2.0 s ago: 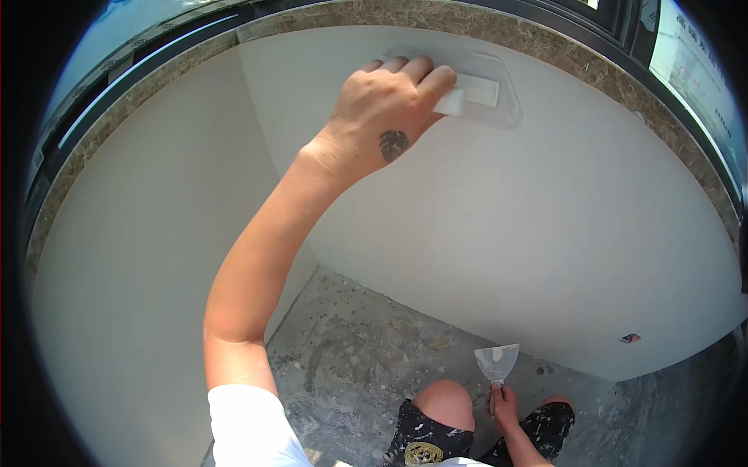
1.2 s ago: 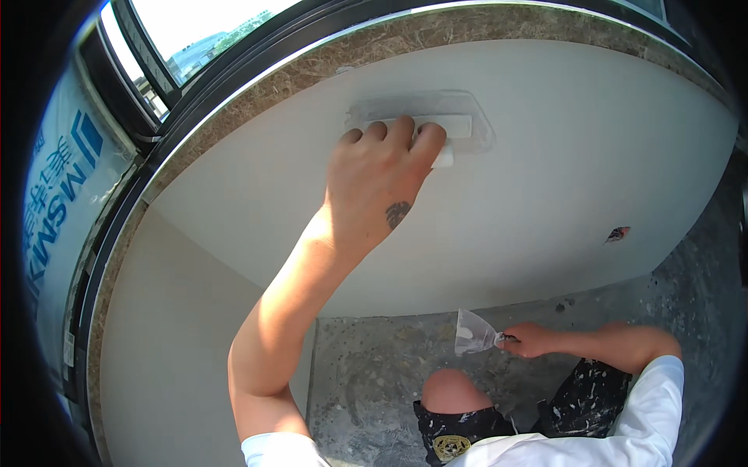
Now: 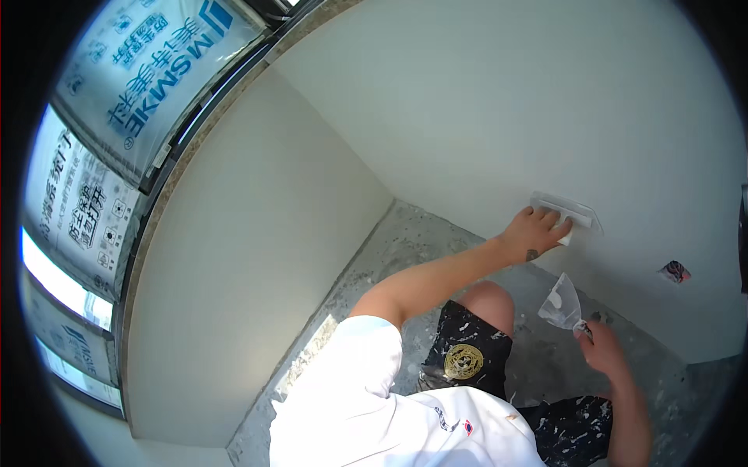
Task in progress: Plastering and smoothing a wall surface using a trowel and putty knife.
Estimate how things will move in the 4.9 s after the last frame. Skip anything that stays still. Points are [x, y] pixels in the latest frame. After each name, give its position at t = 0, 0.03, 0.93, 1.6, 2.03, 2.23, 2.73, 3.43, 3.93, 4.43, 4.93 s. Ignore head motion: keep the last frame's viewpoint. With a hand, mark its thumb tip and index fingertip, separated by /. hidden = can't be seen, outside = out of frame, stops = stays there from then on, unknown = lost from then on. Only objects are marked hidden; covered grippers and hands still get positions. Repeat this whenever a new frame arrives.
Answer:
clear plastic trowel with white handle: [565, 214] [549, 211] [592, 294] [366, 363] hidden hidden hidden hidden hidden hidden hidden
metal putty knife: [566, 309] [565, 314] hidden [573, 377] hidden hidden hidden hidden hidden hidden hidden
left hand: [568, 245]/[577, 221] [550, 237]/[557, 212] [588, 329]/[590, 306] [351, 375]/[390, 388] unknown
right hand: [578, 335]/[585, 336] [580, 336]/[587, 338] [571, 367]/[576, 356] [505, 466]/outside unknown

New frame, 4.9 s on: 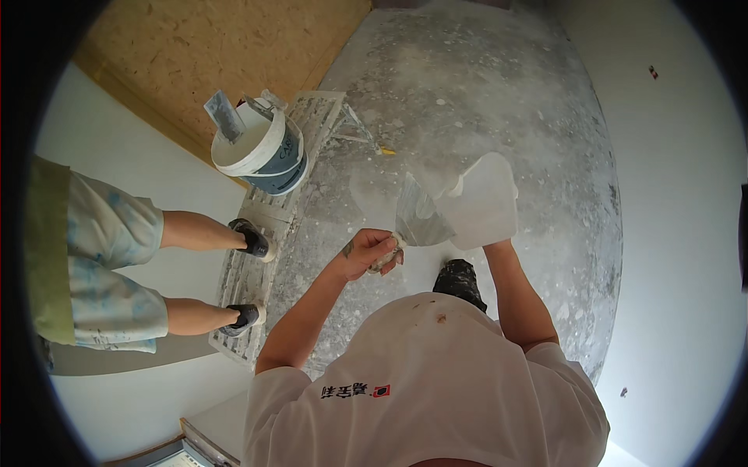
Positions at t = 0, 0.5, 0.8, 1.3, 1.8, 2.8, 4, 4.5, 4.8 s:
clear plastic trowel with white handle: [482, 203] [400, 70] [345, 70] [229, 83] [198, 104] [235, 78] [352, 195] [348, 395] outside
metal putty knife: [415, 219] [381, 111] [309, 102] [228, 114] [243, 142] [254, 141] [425, 338] [478, 431] outside
left hand: [390, 238]/[397, 250] [368, 124]/[378, 139] [315, 117]/[329, 124] [244, 116]/[254, 116] [261, 142]/[268, 138] [272, 136]/[281, 135] [440, 317]/[443, 309] [482, 419]/[480, 410] outside
right hand: [476, 193]/[481, 175] [392, 72]/[394, 74] [346, 68]/[346, 69] [249, 91]/[234, 87] [200, 97]/[201, 106] [245, 71]/[240, 77] [357, 198]/[354, 195] [341, 401]/[347, 394] outside

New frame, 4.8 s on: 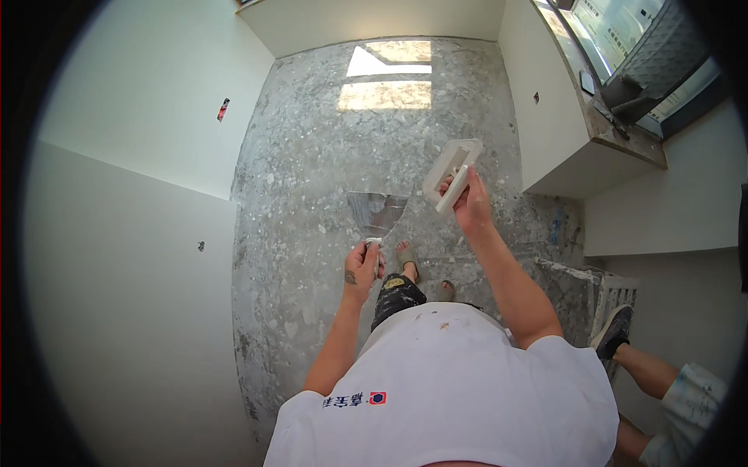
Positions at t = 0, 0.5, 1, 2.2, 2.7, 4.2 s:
clear plastic trowel with white handle: [452, 173] [391, 63] [412, 30] [489, 29] [494, 18] outside
metal putty knife: [376, 218] [353, 71] [350, 27] [398, 24] [406, 15] outside
left hand: [374, 243]/[381, 249] [351, 86]/[354, 97] [352, 37]/[354, 44] [402, 28]/[398, 31] [409, 17]/[408, 18] outside
right hand: [475, 166]/[460, 171] [396, 61]/[387, 68] [412, 33]/[416, 41] [473, 27]/[485, 29] [485, 18]/[490, 17] outside

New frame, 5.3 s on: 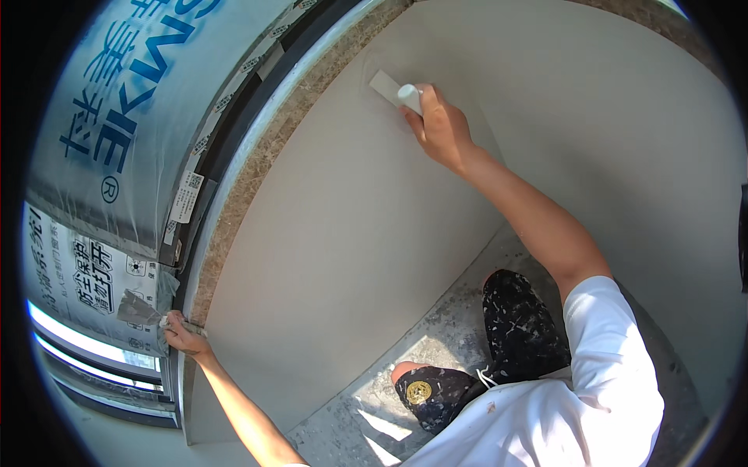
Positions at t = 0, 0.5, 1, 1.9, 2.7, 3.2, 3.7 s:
clear plastic trowel with white handle: [394, 90] [390, 117] [359, 103] [368, 235] [429, 213] [413, 239] hidden
metal putty knife: [143, 312] [156, 301] [154, 289] [149, 307] [142, 312] [144, 305] [152, 298]
left hand: [167, 316]/[181, 319] [182, 306]/[190, 311] [180, 300]/[186, 303] [177, 309]/[185, 307] [167, 311]/[179, 308] [175, 310]/[187, 315] [178, 307]/[182, 311]
right hand: [411, 112]/[421, 96] [397, 130]/[408, 114] [380, 93]/[355, 93] [376, 250]/[380, 231] [428, 216]/[439, 216] [416, 251]/[420, 247] unknown

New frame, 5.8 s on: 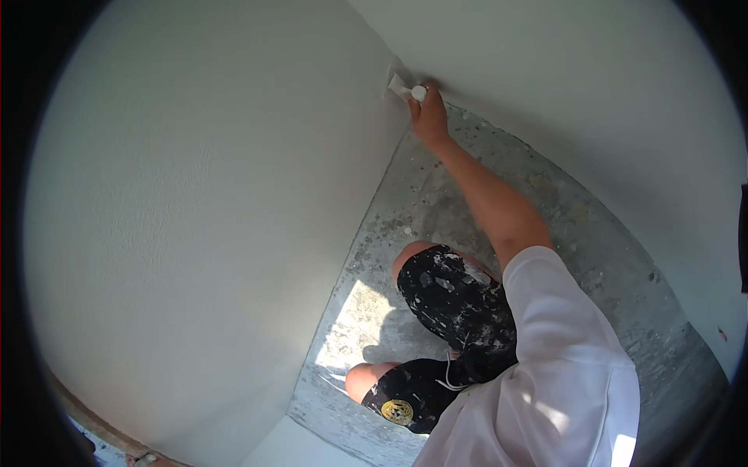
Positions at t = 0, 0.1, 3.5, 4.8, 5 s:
clear plastic trowel with white handle: [401, 88] [400, 88] [278, 144] hidden outside
metal putty knife: [143, 459] [146, 461] outside hidden hidden
right hand: [407, 100]/[418, 93] [405, 94]/[416, 87] [283, 179]/[303, 145] unknown

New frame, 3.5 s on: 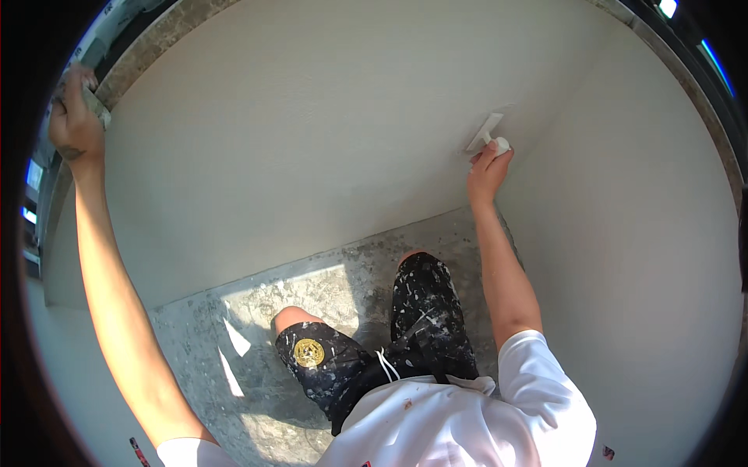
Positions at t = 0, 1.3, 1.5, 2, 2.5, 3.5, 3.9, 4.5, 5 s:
clear plastic trowel with white handle: [487, 133] [461, 10] [342, 74] [314, 138] [355, 149] [378, 140] [398, 161] [352, 197] [307, 211]
metal putty knife: [91, 100] hidden hidden hidden hidden [184, 247] [211, 331] [196, 303] [206, 312]
right hand: [485, 139]/[483, 142] [473, 53]/[484, 14] [368, 113]/[375, 72] [326, 171]/[327, 130] [367, 175]/[384, 149] [387, 167]/[382, 149] [402, 183]/[401, 169] [354, 222]/[353, 206] [308, 232]/[309, 220]

